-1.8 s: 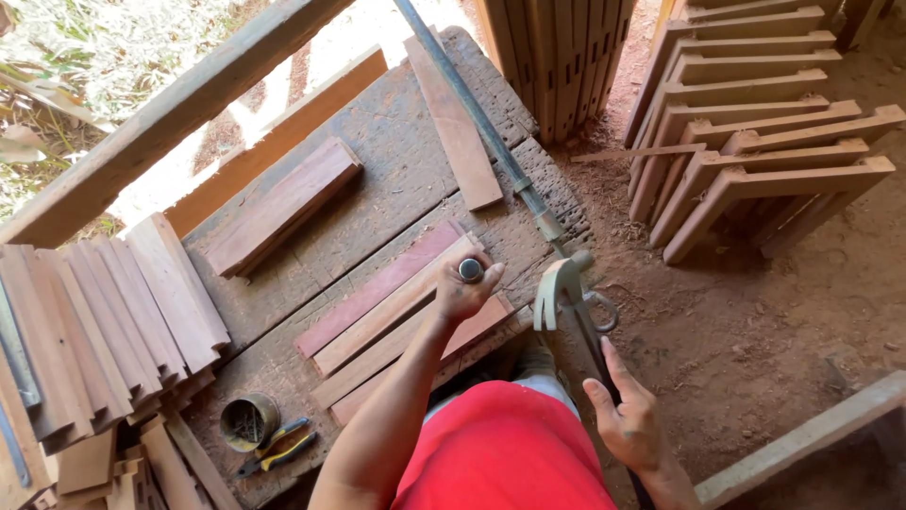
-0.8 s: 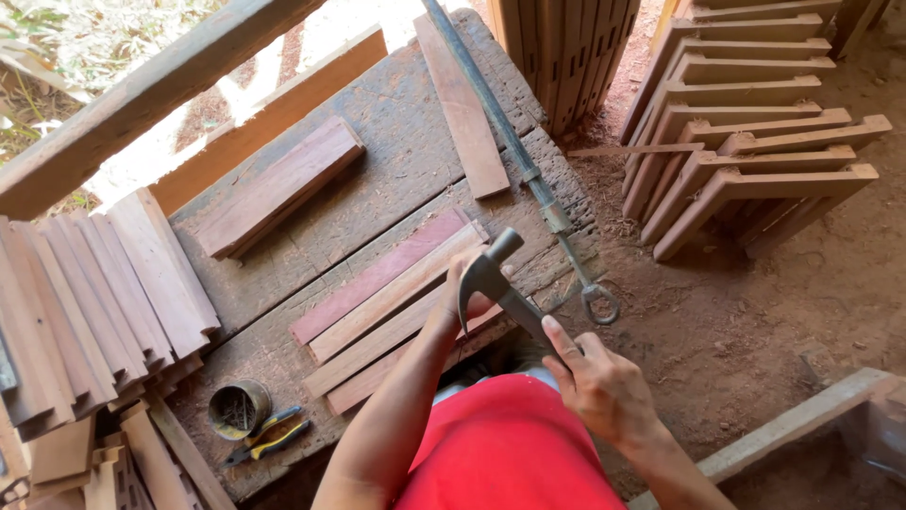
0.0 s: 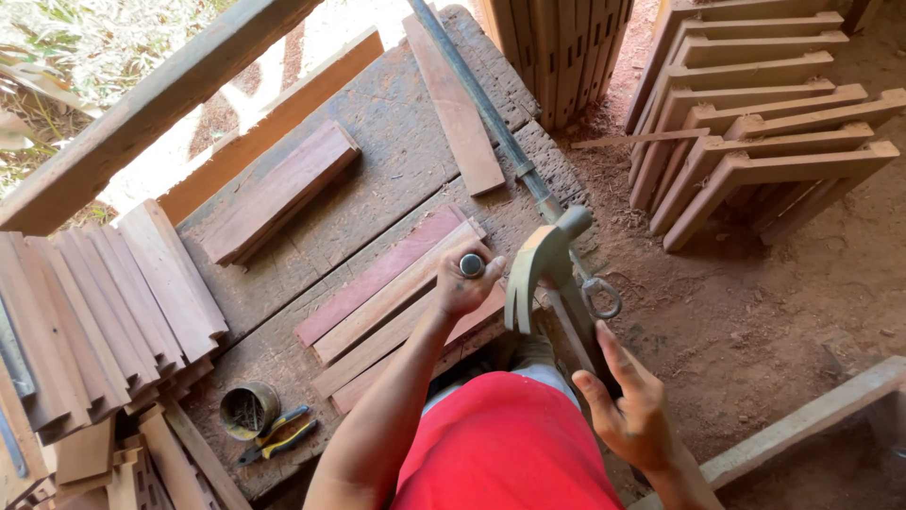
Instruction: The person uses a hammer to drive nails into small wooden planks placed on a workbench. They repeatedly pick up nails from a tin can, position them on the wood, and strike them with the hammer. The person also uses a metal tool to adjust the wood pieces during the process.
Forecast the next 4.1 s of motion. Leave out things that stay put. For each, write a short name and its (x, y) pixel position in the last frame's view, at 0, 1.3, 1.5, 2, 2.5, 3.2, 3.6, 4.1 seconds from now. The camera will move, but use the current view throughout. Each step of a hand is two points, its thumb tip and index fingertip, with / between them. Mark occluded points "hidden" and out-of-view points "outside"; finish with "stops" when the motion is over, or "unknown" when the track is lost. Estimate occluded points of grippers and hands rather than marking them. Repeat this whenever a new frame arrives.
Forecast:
claw hammer with dark handle: (583, 337) (555, 289) (548, 288) (575, 299) stops
wood chisel with dark handle: (471, 266) (265, 396) (275, 393) (513, 307) (509, 340) (509, 329) stops
left hand: (504, 263)/(493, 270) (272, 392)/(260, 401) (286, 389)/(271, 402) (444, 375)/(436, 336) (415, 331)/(397, 314) (416, 336)/(395, 316) (417, 335)/(398, 315) (419, 341)/(405, 318)
right hand: (579, 380)/(599, 325) (548, 302)/(561, 287) (540, 302)/(550, 287) (507, 325)/(507, 317) (515, 376)/(517, 346) (526, 361)/(525, 329) (520, 354)/(518, 321) (516, 360)/(512, 328)

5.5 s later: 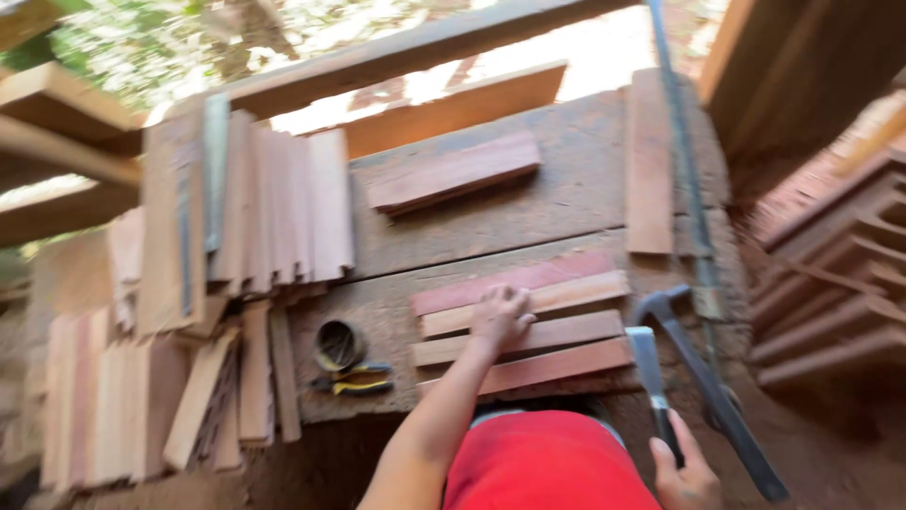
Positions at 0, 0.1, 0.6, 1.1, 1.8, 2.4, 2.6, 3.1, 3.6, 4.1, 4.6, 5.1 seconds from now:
claw hammer with dark handle: (711, 390) (711, 390) (711, 390) (711, 390) (711, 390) (711, 390) (711, 390) (711, 390) (692, 394) (684, 445) (724, 434) (764, 356)
wood chisel with dark handle: (658, 399) (663, 397) (670, 387) (650, 398) (678, 389) (664, 386) (633, 395) (592, 373) (602, 259) (620, 264) stops
pale wooden slat with tenon ends: (525, 303) (526, 302) (518, 302) (494, 312) (479, 304) (482, 313) stops
left hand: (533, 315)/(522, 288) (530, 315)/(523, 291) (521, 314)/(516, 298) (515, 320)/(511, 300) (506, 311)/(505, 293) (512, 324)/(508, 298) (510, 325)/(506, 299) (602, 370)/(617, 362) (615, 270)/(619, 252) (653, 279)/(641, 276) (652, 284)/(640, 284) (637, 284)/(638, 281)
right hand: (657, 447)/(672, 418) (664, 444)/(677, 417) (666, 436)/(686, 410) (644, 442)/(661, 417) (669, 436)/(687, 407) (658, 431)/(677, 405) (641, 436)/(644, 410) (655, 405)/(641, 396) (692, 417)/(713, 383) (676, 482)/(683, 466) (707, 447)/(714, 421) (728, 368)/(764, 333)

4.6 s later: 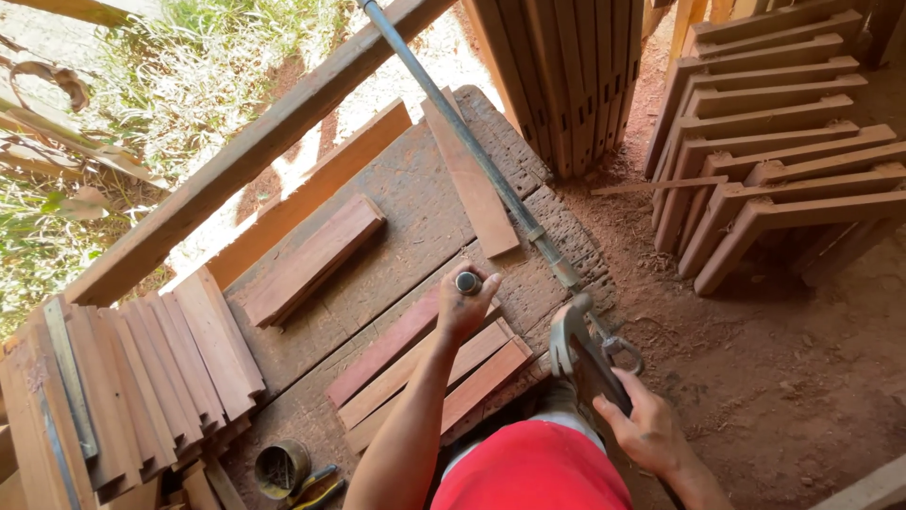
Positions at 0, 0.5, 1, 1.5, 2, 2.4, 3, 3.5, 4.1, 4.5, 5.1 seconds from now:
claw hammer with dark handle: (609, 385) (538, 329) (572, 345) (590, 338) (531, 339) (618, 366) (604, 341) stops
wood chisel with dark handle: (467, 283) (463, 279) (458, 275) (471, 286) (469, 291) (467, 294) (476, 303) (510, 350) (511, 371) (507, 356) (494, 356)
pale wooden slat with tenon ends: (418, 364) (418, 364) (418, 364) (418, 364) (418, 364) (418, 364) (418, 364) (418, 363) (411, 380) (407, 379) (398, 385)
left hand: (497, 281)/(486, 287) (490, 286)/(488, 282) (489, 267)/(479, 277) (501, 282)/(489, 288) (501, 294)/(491, 297) (493, 293)/(484, 297) (502, 297)/(495, 299) (454, 351)/(433, 327) (440, 355)/(427, 339) (442, 354)/(422, 339) (435, 362)/(421, 344)
right hand: (603, 404)/(604, 375) (534, 346)/(535, 307) (570, 376)/(579, 328) (582, 369)/(593, 314) (533, 366)/(527, 318) (592, 366)/(599, 339) (534, 320)/(551, 283) (533, 388)/(527, 359) (527, 407)/(535, 376) (525, 387)/(528, 361) (506, 401)/(503, 361)

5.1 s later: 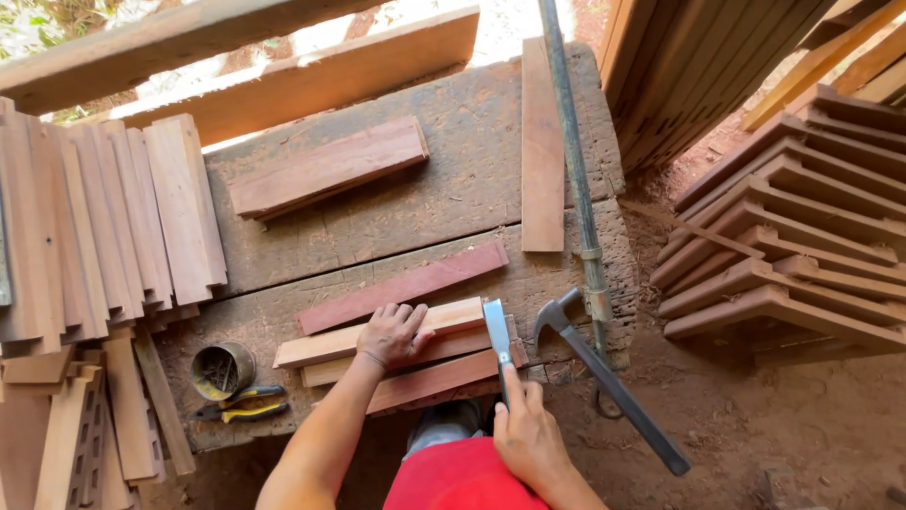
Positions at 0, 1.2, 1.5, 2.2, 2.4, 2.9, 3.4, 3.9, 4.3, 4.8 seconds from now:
claw hammer with dark handle: (609, 382) (609, 382) (609, 382) (609, 382) (609, 382) (619, 394) (563, 391) (556, 410) (564, 436) (572, 426)
wood chisel with dark handle: (504, 357) (550, 404) (537, 395) (548, 362) (505, 352) (418, 328) (475, 275) (524, 277) (511, 278) (495, 290)
left hand: (431, 329)/(423, 304) (446, 321)/(439, 308) (439, 312)/(436, 297) (438, 326)/(428, 293) (464, 356)/(463, 321) (465, 301)/(439, 297) (503, 258)/(499, 261) (560, 282)/(552, 257) (548, 287)/(531, 289) (528, 297)/(511, 300)
right hand: (501, 409)/(511, 366) (538, 464)/(563, 430) (526, 453)/(548, 419) (544, 420)/(558, 381) (514, 416)/(514, 368) (605, 402)/(647, 388) (555, 402)/(572, 382) (547, 435)/(572, 401) (544, 462)/(570, 434) (550, 451)/(578, 418)

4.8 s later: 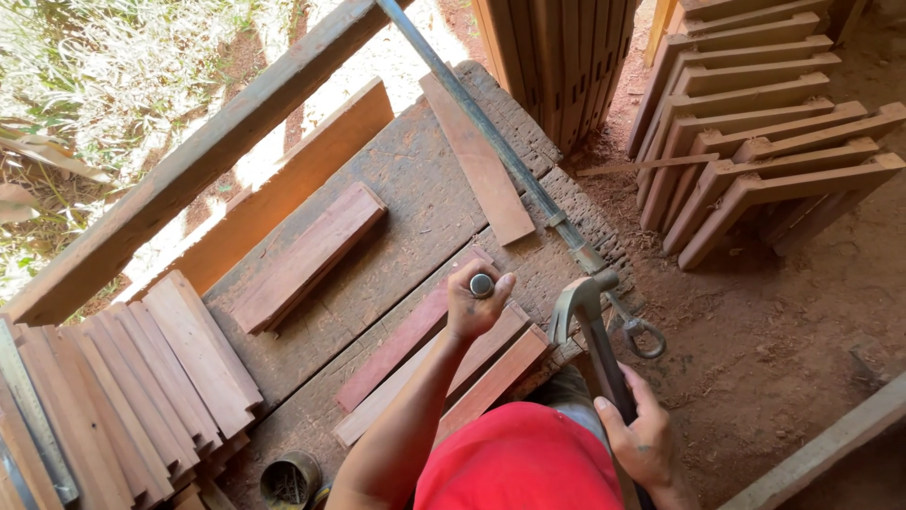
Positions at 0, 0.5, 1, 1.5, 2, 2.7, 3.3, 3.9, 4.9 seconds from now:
claw hammer with dark handle: (610, 371) (602, 363) (578, 364) (619, 366) (565, 361) (615, 313) (623, 314) stops
wood chisel with dark handle: (481, 286) (479, 295) (478, 282) (492, 294) (453, 310) (379, 342) (603, 340) (509, 327) (548, 353)
left hand: (511, 277)/(498, 287) (505, 290)/(498, 290) (506, 263)/(497, 274) (522, 281)/(509, 293) (526, 294)/(513, 296) (379, 328)/(371, 340) (474, 357)/(457, 332) (454, 351)/(437, 331) (458, 355)/(437, 333)
right hand: (603, 404)/(615, 363) (595, 400)/(615, 350) (584, 401)/(595, 349) (616, 411)/(635, 350) (573, 391)/(579, 340) (604, 319)/(609, 296) (574, 362)/(580, 319) (521, 360)/(519, 331) (566, 390)/(559, 356)

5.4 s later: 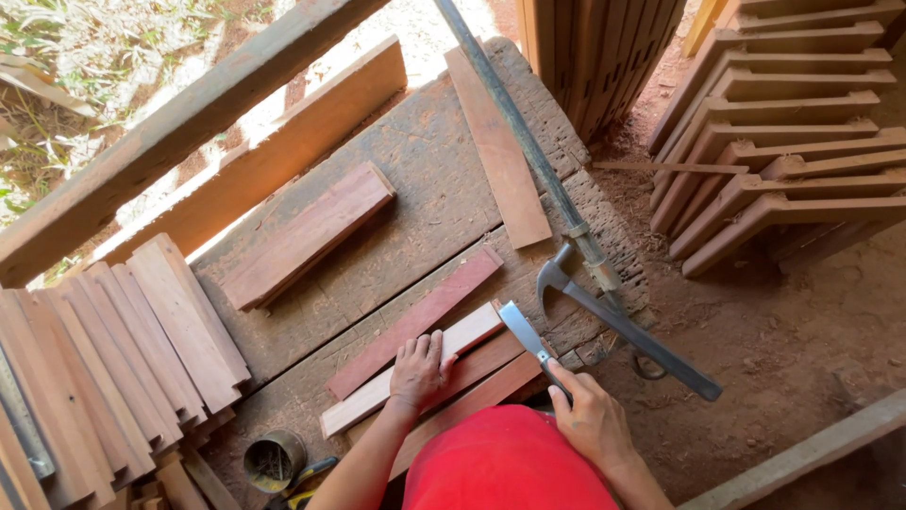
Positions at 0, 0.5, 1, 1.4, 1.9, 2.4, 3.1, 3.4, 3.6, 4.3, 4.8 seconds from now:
claw hammer with dark handle: (626, 330) (626, 330) (626, 330) (626, 330) (626, 330) (626, 330) (626, 330) (626, 330) (622, 343) (595, 400) (619, 386)
wood chisel with dark handle: (544, 356) (539, 361) (578, 348) (619, 381) (600, 384) (585, 381) (494, 388) (416, 306) (445, 293) (495, 283) (498, 291)
pale wooden slat with tenon ends: (413, 368) (411, 369) (409, 377) (357, 355) (409, 374) (420, 356) (427, 365) stops
left hand: (452, 355)/(435, 330) (452, 355)/(435, 330) (453, 360)/(431, 330) (319, 365)/(323, 360) (439, 371)/(427, 355) (441, 354)/(431, 325) (514, 382)/(515, 367) (451, 309)/(434, 289) (487, 287)/(467, 263) (531, 285)/(516, 288) (534, 293)/(518, 297)
right hand: (555, 396)/(551, 364) (549, 397)/(546, 367) (586, 397)/(606, 359) (600, 427)/(625, 391) (588, 430)/(612, 396) (580, 429)/(601, 395) (550, 408)/(523, 389) (627, 354)/(652, 319) (622, 366)/(638, 330) (585, 437)/(598, 410) (611, 420)/(618, 386)

